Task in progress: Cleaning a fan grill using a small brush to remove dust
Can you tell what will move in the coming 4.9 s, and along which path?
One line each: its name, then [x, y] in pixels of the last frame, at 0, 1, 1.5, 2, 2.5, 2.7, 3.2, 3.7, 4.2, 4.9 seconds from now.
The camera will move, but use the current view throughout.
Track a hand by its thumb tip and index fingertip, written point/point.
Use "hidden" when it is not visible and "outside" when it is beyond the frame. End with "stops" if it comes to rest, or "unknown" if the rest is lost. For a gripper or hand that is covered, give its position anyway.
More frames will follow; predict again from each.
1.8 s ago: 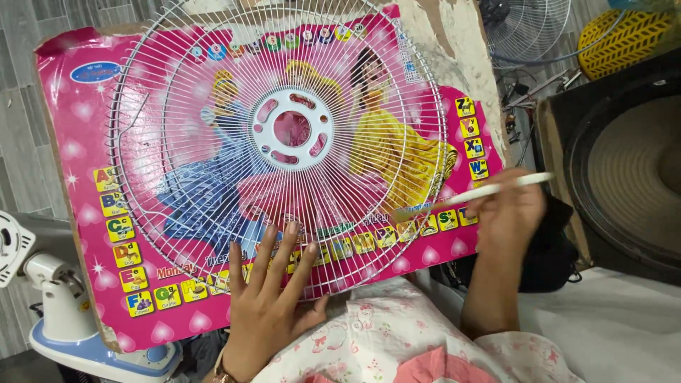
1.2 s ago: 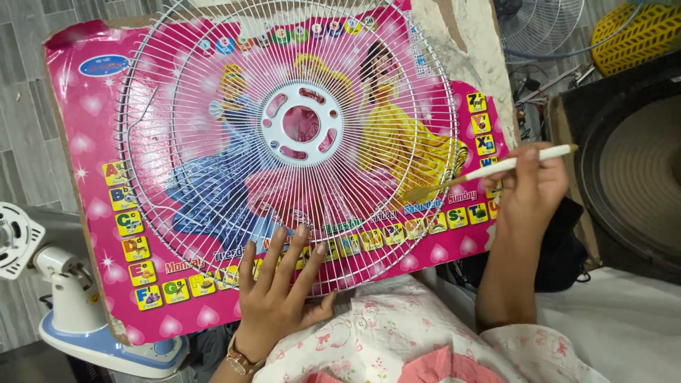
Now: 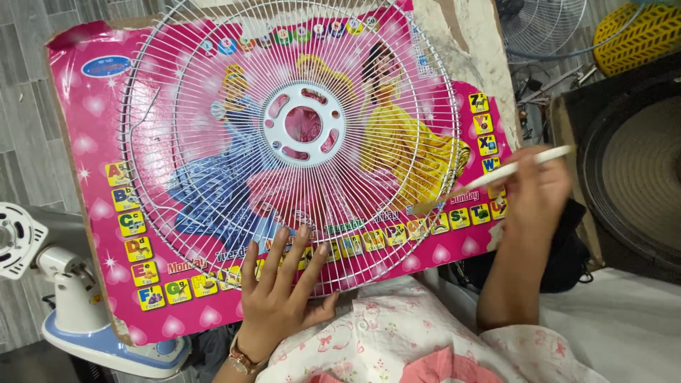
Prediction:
white wire fan grill: [303, 123] [313, 120] [315, 101] stops
small white-handled brush: [494, 177] [477, 201] [463, 235] [484, 187] [429, 215] [457, 195] [479, 188] [452, 206] [436, 223] [487, 195]
left hand: [339, 287]/[326, 243] [321, 296]/[252, 238] [267, 270]/[231, 194] [360, 275]/[335, 219] [361, 268]/[328, 211] [360, 267]/[328, 212] [360, 266]/[329, 212] [360, 266]/[332, 213] [353, 264]/[348, 230] [358, 266]/[355, 222]
right hand: [513, 164]/[508, 166] [471, 165]/[463, 172] [461, 204]/[453, 206] [535, 177]/[518, 184] [481, 197]/[470, 197] [499, 186]/[489, 188] [513, 183]/[502, 186] [482, 194]/[474, 196] [468, 206]/[466, 202] [529, 180]/[517, 184]

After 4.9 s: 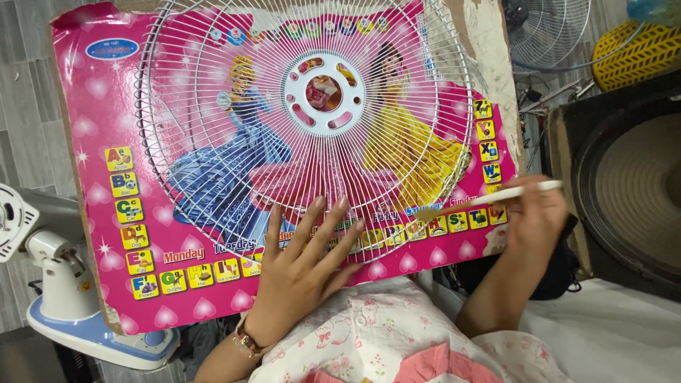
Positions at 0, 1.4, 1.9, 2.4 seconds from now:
white wire fan grill: [323, 94] [305, 110] [304, 103] [304, 103]
small white-handled brush: [487, 199] [455, 199] [469, 204] [433, 233]
left hand: [361, 264]/[361, 218] [376, 266]/[343, 207] [376, 267]/[346, 206] [378, 272]/[351, 203]
right hand: [530, 186]/[518, 190] [488, 190]/[478, 194] [498, 196]/[491, 197] [471, 214]/[462, 216]

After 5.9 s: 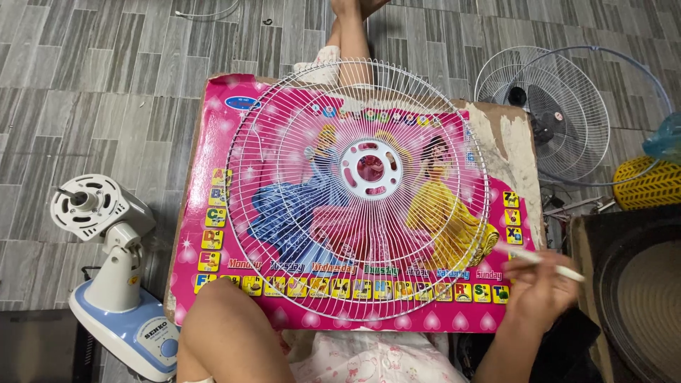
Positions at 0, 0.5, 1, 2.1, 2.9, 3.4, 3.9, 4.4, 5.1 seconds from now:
white wire fan grill: [370, 168] [370, 168] [370, 168] [362, 183] stops
small white-handled brush: [526, 256] [519, 258] [507, 262] [479, 270] [532, 244] [479, 290] [518, 282] [563, 307] [481, 285]
right hand: [553, 257]/[546, 257] [550, 257]/[537, 256] [548, 255]/[534, 255] [520, 263]/[512, 261] [561, 254]/[551, 252] [521, 280]/[511, 278] [545, 280]/[539, 279] [605, 277]/[575, 286] [488, 247]/[474, 254]

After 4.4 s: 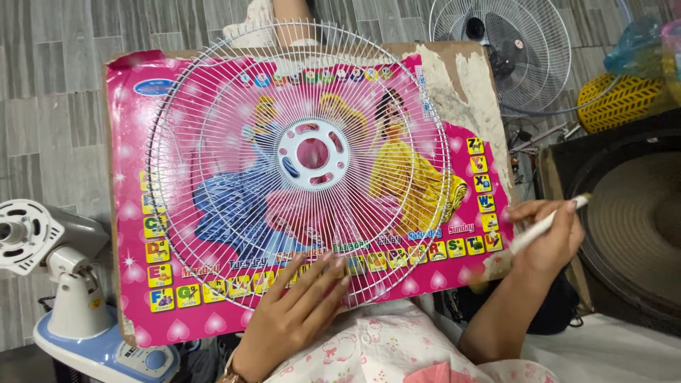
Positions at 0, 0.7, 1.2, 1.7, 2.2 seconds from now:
white wire fan grill: [313, 153] [309, 149] [327, 144] stops
small white-handled brush: [529, 238] [451, 235] [460, 254] [545, 201] [489, 185]
left hand: [342, 302]/[347, 275] [310, 298]/[281, 245] [273, 274]/[268, 217] [357, 305]/[354, 260] [356, 293]/[355, 256]
right hand: [565, 202]/[538, 216] [452, 196]/[441, 205] [473, 219]/[457, 231] [595, 189]/[567, 196] [513, 176]/[504, 180]

